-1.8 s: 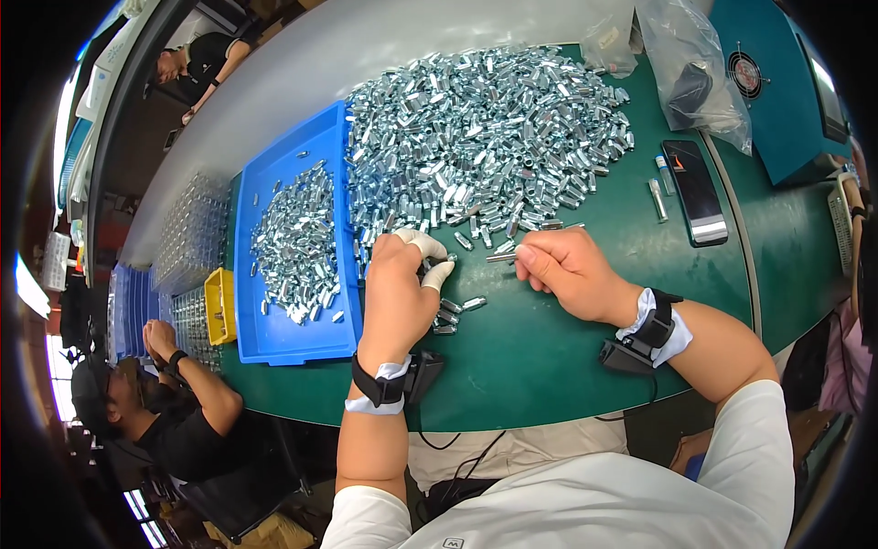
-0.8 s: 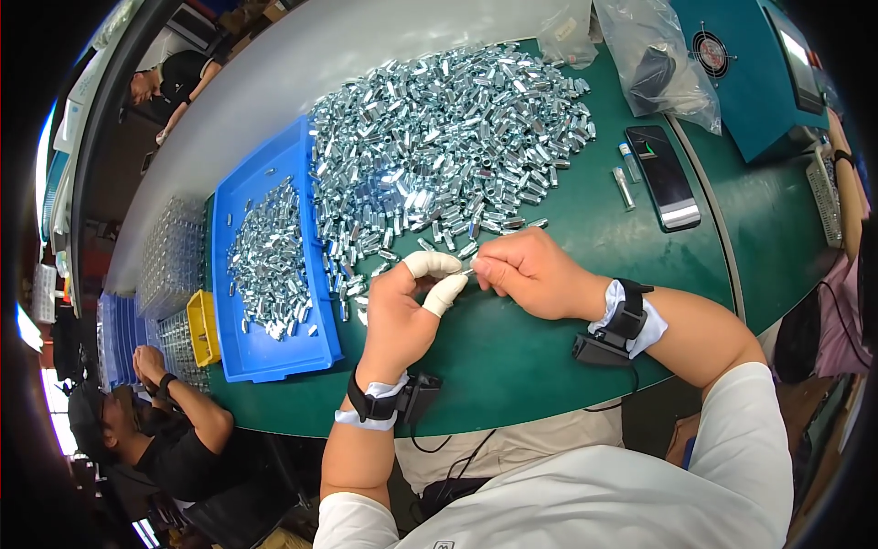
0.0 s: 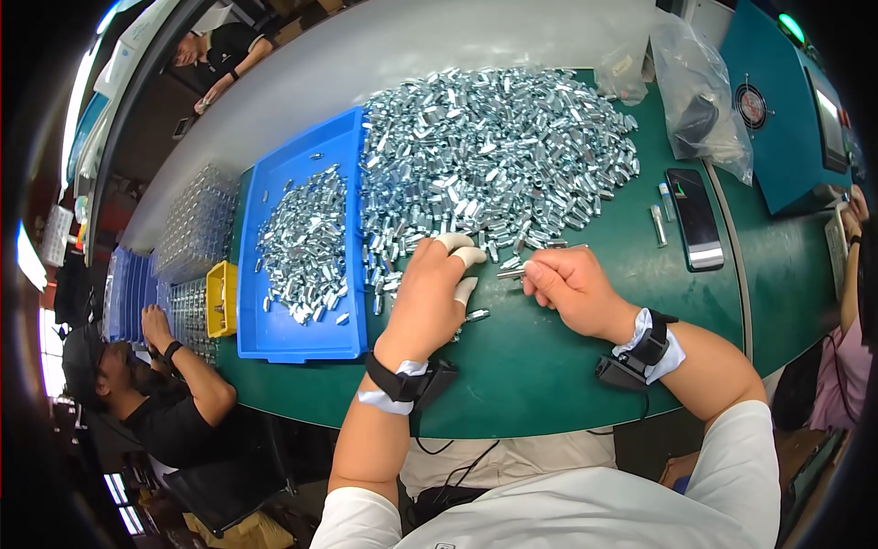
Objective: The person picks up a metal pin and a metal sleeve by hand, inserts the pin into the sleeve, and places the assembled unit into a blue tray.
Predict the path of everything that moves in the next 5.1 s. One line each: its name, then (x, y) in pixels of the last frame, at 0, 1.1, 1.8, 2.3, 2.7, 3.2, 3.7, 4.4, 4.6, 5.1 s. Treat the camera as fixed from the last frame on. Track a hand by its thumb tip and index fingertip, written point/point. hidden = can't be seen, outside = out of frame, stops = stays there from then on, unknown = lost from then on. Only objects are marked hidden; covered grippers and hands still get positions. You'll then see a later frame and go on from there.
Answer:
thin metal pin: (513, 273) (527, 283) (513, 266) (509, 266) (512, 280) (508, 277) (505, 280) (509, 293) (506, 289) (508, 281)
small silver metal sleeve: hidden hidden hidden hidden (485, 280) (486, 279) (479, 283) (494, 295) (492, 291) hidden
left hand: (465, 272)/(477, 250) (509, 290)/(511, 281) (358, 244)/(343, 229) (446, 288)/(454, 266) (483, 288)/(485, 268) (486, 285)/(487, 269) (490, 289)/(483, 275) (499, 301)/(490, 289) (506, 296)/(498, 281) (419, 275)/(421, 258)

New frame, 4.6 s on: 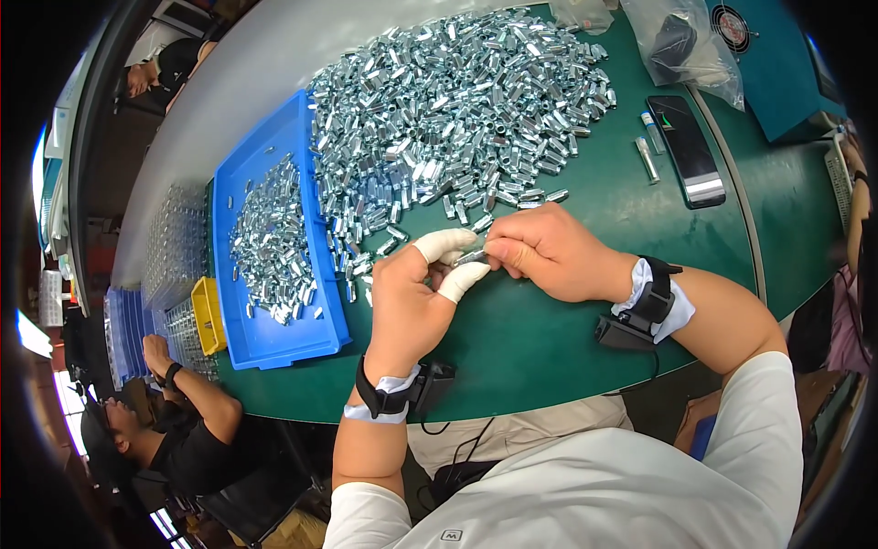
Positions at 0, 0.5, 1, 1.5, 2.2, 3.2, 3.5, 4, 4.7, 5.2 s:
thin metal pin: (480, 253) (481, 243) (483, 233) (479, 239) (481, 237) (476, 242) (480, 248) (475, 251) (474, 280) (476, 278)
handful of silver metal sleeves: hidden hidden hidden hidden hidden hidden hidden hidden (475, 64) (492, 89)
left hand: (482, 260)/(471, 244) (385, 252)/(383, 233) (437, 255)/(430, 242) (452, 253)/(449, 245) (308, 234)/(308, 222) (460, 258)/(451, 243) (462, 263)/(455, 250) (453, 260)/(451, 250) (510, 92)/(494, 35) (517, 106)/(519, 84)

